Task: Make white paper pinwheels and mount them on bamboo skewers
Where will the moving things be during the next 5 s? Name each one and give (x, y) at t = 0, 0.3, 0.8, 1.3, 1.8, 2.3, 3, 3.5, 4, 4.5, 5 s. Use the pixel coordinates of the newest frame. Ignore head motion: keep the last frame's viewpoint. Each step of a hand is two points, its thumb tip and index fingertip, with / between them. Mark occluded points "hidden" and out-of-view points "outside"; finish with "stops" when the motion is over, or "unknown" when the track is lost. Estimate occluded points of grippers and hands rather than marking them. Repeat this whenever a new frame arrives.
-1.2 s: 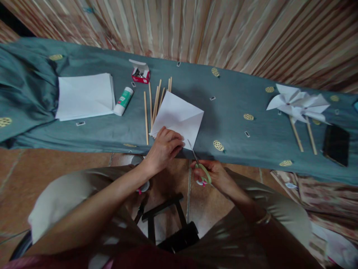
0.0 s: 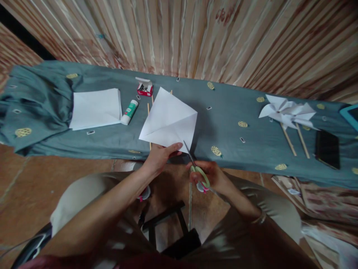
creased white paper square: (171, 122) (172, 123) (174, 124) (174, 123) (173, 124) (177, 127) (178, 128) (177, 127) (178, 129) (178, 129) (163, 118)
left hand: (184, 144)/(178, 136) (185, 146)/(180, 139) (186, 147)/(180, 142) (186, 147)/(180, 143) (186, 147)/(180, 142) (188, 151)/(182, 147) (189, 152)/(182, 148) (189, 151)/(183, 148) (191, 152)/(184, 151) (190, 152)/(184, 150) (176, 140)/(173, 134)
right hand: (188, 177)/(186, 172) (189, 173)/(184, 169) (189, 174)/(185, 170) (189, 175)/(186, 171) (187, 175)/(186, 171) (188, 174)/(186, 170) (188, 173)/(186, 170) (187, 173)/(186, 170) (187, 173)/(187, 172) (188, 172)/(188, 172) (197, 180)/(191, 176)

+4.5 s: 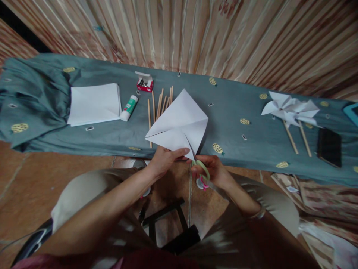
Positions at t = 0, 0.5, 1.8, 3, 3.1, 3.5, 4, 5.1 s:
creased white paper square: (180, 126) (164, 113) (191, 141) (164, 105) (161, 102) (150, 93) (164, 98) (166, 101)
green-handled scissors: (196, 161) (198, 164) (226, 134) (208, 134) (204, 138) (187, 154) (187, 150) (186, 150)
left hand: (191, 149)/(185, 147) (177, 136)/(174, 130) (184, 160)/(185, 156) (176, 121)/(168, 115) (171, 118)/(163, 113) (162, 110)/(155, 111) (172, 115)/(166, 115) (173, 118)/(167, 117)
right hand: (189, 170)/(188, 169) (198, 177)/(192, 173) (212, 141)/(213, 133) (198, 135)/(195, 133) (195, 141)/(191, 139) (176, 165)/(178, 156) (176, 158)/(178, 156) (177, 159)/(177, 154)

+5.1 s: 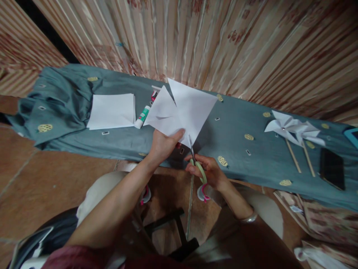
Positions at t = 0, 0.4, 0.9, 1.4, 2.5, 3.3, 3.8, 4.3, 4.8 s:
left hand: (185, 130)/(179, 128) (185, 131)/(179, 128) (184, 131)/(179, 128) (184, 131)/(178, 130) (184, 131)/(178, 131) (183, 131)/(178, 129) (183, 131)/(177, 130) (187, 137)/(182, 137) (187, 137)/(182, 135)

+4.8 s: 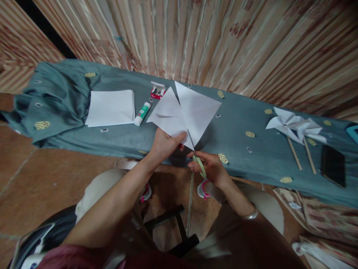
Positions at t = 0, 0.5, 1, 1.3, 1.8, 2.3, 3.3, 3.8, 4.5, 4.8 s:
creased white paper square: (184, 116) (184, 116) (186, 120) (185, 120) (185, 119) (187, 122) (185, 117) (182, 113) (201, 134) (209, 126)
green-handled scissors: (196, 155) (196, 155) (197, 154) (197, 154) (197, 154) (198, 154) (196, 158) (225, 147) (234, 139) (237, 137)
left hand: (187, 134)/(182, 132) (187, 134)/(182, 133) (190, 137)/(184, 135) (190, 137)/(184, 137) (190, 137)/(184, 135) (191, 139)/(185, 138) (188, 136)/(182, 136) (179, 131)/(175, 133) (191, 135)/(190, 142) (186, 127)/(193, 131)
right hand: (186, 166)/(188, 159) (186, 165)/(188, 159) (186, 164)/(187, 157) (186, 164)/(187, 159) (186, 164)/(188, 158) (186, 163)/(190, 162) (185, 168)/(187, 162) (220, 149)/(214, 147) (220, 141)/(221, 136) (222, 136)/(225, 134)

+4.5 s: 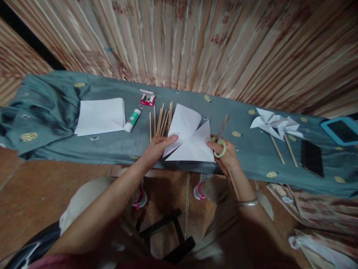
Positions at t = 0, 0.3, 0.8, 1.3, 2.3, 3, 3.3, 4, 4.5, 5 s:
creased white paper square: (189, 137) (195, 129) (186, 129) (188, 127) (163, 115) stops
green-handled scissors: (219, 140) (221, 138) (213, 140) (213, 139) (190, 160) stops
left hand: (178, 139)/(179, 145) (172, 131)/(180, 135) (176, 132)/(177, 128) (184, 135)/(185, 131) (172, 130)/(165, 115) (175, 132)/(170, 118) (174, 132)/(168, 117) (173, 131)/(168, 118) (174, 131)/(168, 119) (175, 133)/(170, 123)
right hand: (206, 142)/(208, 138) (208, 138)/(212, 135) (199, 141)/(203, 136) (199, 138)/(202, 135) (189, 166)/(180, 167) (187, 165)/(181, 167) (185, 166)/(181, 166) (183, 167)/(182, 167) (181, 170)/(183, 167) (181, 171)/(182, 167)

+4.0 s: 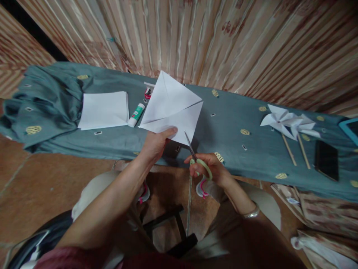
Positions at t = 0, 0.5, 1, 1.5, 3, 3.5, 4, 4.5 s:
creased white paper square: (171, 110) (171, 110) (171, 109) (171, 107) (175, 111) (179, 114) (179, 113) (179, 117)
left hand: (179, 128)/(174, 113) (180, 128)/(174, 115) (181, 129)/(176, 119) (182, 132)/(178, 126) (184, 134)/(177, 133) (187, 137)/(179, 135) (188, 137)/(180, 136) (187, 136)/(181, 131)
right hand: (190, 166)/(187, 165) (187, 169)/(188, 165) (186, 170)/(187, 165) (185, 170)/(188, 164) (185, 167)/(187, 162) (184, 166)/(187, 161) (184, 165)/(187, 161) (183, 160)/(186, 163)

